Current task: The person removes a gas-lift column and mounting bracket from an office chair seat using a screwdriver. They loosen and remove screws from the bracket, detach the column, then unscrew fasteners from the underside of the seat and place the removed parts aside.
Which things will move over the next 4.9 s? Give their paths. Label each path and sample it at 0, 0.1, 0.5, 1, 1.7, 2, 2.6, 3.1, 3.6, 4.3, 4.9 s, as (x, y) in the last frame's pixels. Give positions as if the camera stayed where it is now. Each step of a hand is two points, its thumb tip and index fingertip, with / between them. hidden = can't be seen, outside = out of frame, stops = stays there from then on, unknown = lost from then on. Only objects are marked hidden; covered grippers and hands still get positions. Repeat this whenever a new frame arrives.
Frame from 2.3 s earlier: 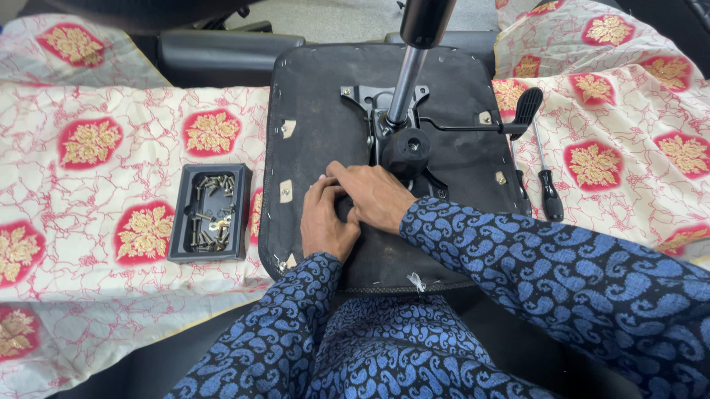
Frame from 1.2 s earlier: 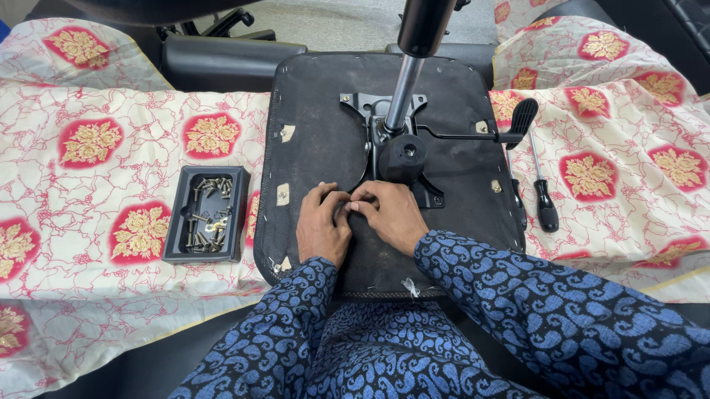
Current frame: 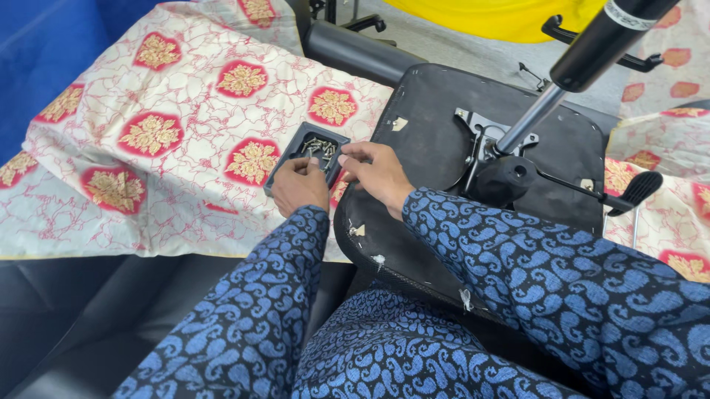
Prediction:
black-handled screwdriver: (652, 247) (652, 247) (652, 247) (644, 248) (638, 248) (639, 250) (654, 243) (709, 173) (573, 85) (531, 41) (520, 48)
left hand: (315, 163)/(309, 166) (312, 163)/(298, 166) (392, 156)/(385, 144) (491, 207)/(474, 168) (478, 235)/(465, 181) (480, 236)/(466, 182) (482, 238)/(466, 183) (456, 189)/(443, 174) (468, 138)/(442, 122) (473, 131)/(451, 95) (465, 138)/(455, 101)
right hand: (342, 160)/(340, 153) (335, 160)/(334, 153) (407, 153)/(407, 139) (635, 194)/(644, 191) (608, 260)/(631, 261) (596, 262)/(614, 263) (637, 236)/(665, 239) outside (534, 88)/(561, 45) (505, 69)/(500, 15) (499, 74)/(499, 20)

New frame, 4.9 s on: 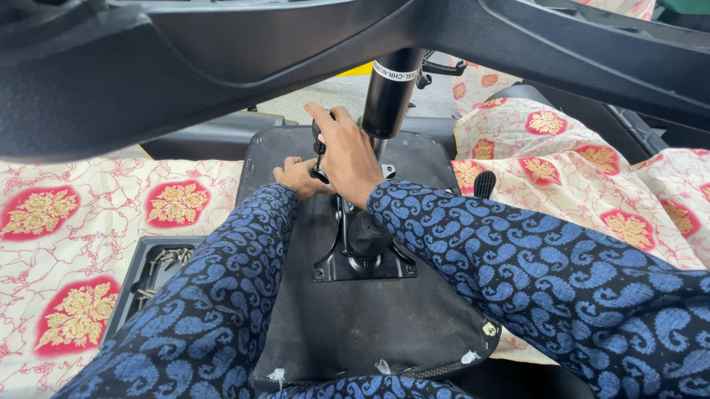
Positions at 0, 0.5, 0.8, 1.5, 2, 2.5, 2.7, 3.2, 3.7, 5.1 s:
black-handled screwdriver: (319, 144) (319, 143) (321, 142) (319, 137) (319, 113) (318, 119) stops
right hand: (330, 146)/(307, 103) (331, 148)/(310, 107) (332, 148)/(314, 104) (318, 127)/(318, 94) (317, 115)/(322, 96) (322, 111)/(310, 96) (312, 110)/(308, 97) (318, 109)/(313, 93) (307, 110)/(306, 98) (319, 104)/(311, 91)

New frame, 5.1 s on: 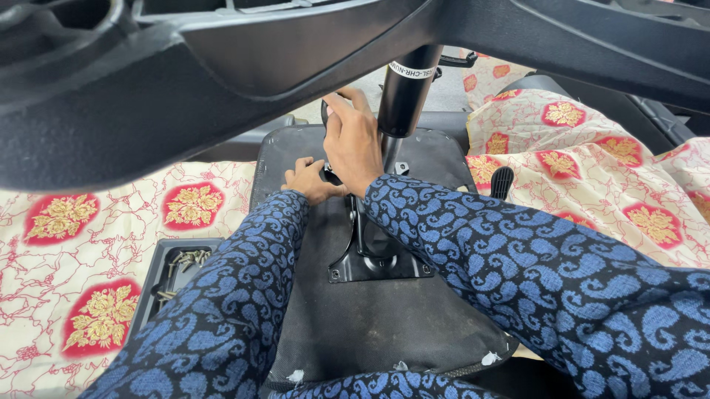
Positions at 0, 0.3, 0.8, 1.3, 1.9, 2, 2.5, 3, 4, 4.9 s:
black-handled screwdriver: (326, 120) (327, 129) (328, 130) (331, 119) (329, 119) (332, 113) (341, 114) (344, 114) (341, 112) (334, 112)
right hand: (333, 108)/(324, 94) (331, 104)/(321, 93) (325, 103)/(321, 88) (322, 108)/(327, 94) (333, 105)/(325, 92) (336, 103)/(330, 90) (333, 97)/(330, 102) (335, 99)/(335, 110) (325, 97)/(326, 97) (317, 99)/(318, 88)

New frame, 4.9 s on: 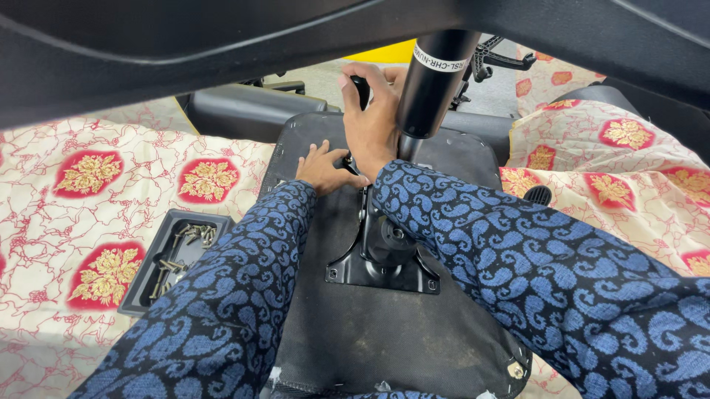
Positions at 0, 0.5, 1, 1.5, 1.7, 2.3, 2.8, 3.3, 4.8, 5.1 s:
black-handled screwdriver: (361, 98) (356, 94) (361, 90) (359, 88) (349, 93) (347, 112) stops
left hand: (366, 187)/(345, 150) (367, 183)/(344, 149) (367, 183)/(342, 148) (367, 182)/(341, 149) (366, 178)/(341, 149) (361, 172)/(346, 152) stops
right hand: (344, 80)/(347, 68) (338, 77)/(342, 64) (344, 78)/(350, 71) (345, 73)/(349, 61) (351, 69)/(348, 49) (354, 73)/(348, 61) (343, 74)/(350, 68) (343, 75)/(355, 71) (347, 68)/(353, 58) (349, 70)/(350, 64)

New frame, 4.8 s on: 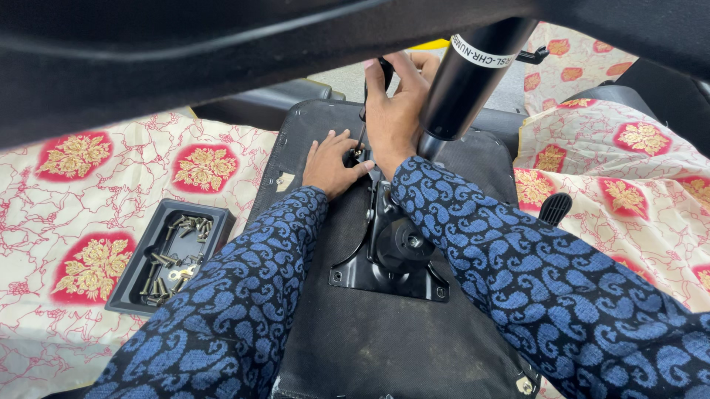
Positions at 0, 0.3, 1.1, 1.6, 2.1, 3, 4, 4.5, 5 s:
right hand: (368, 62)/(376, 51) (369, 65)/(372, 58) (373, 60)/(380, 49) (369, 63)/(377, 54) (366, 66)/(371, 54) (362, 69)/(369, 57) (366, 68)/(369, 51) (371, 64)/(375, 51) (375, 86)/(370, 105)

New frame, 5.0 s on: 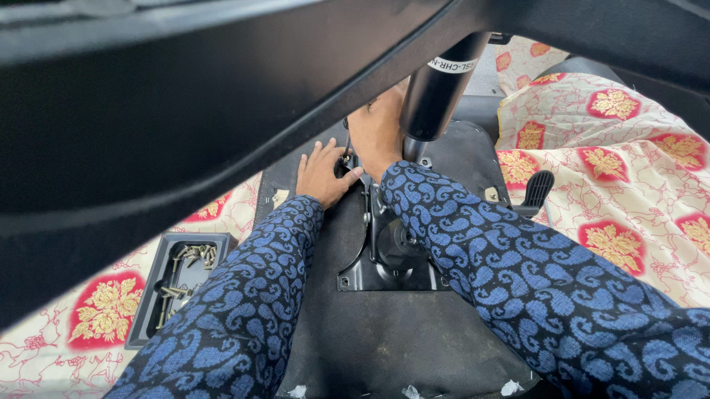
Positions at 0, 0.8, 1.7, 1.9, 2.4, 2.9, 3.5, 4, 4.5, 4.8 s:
black-handled screwdriver: (347, 124) (361, 96) (355, 99) (357, 97) (356, 97) (359, 95) (348, 117) (343, 127) (346, 121) (346, 118)
right hand: (355, 95)/(353, 113) (346, 72)/(350, 69) (340, 78)/(346, 74) (341, 75)/(349, 67) (342, 75)/(346, 68) (347, 73)/(349, 62) (353, 76)/(346, 66) (344, 85)/(336, 73) (344, 85)/(340, 80) (342, 75)/(347, 67)

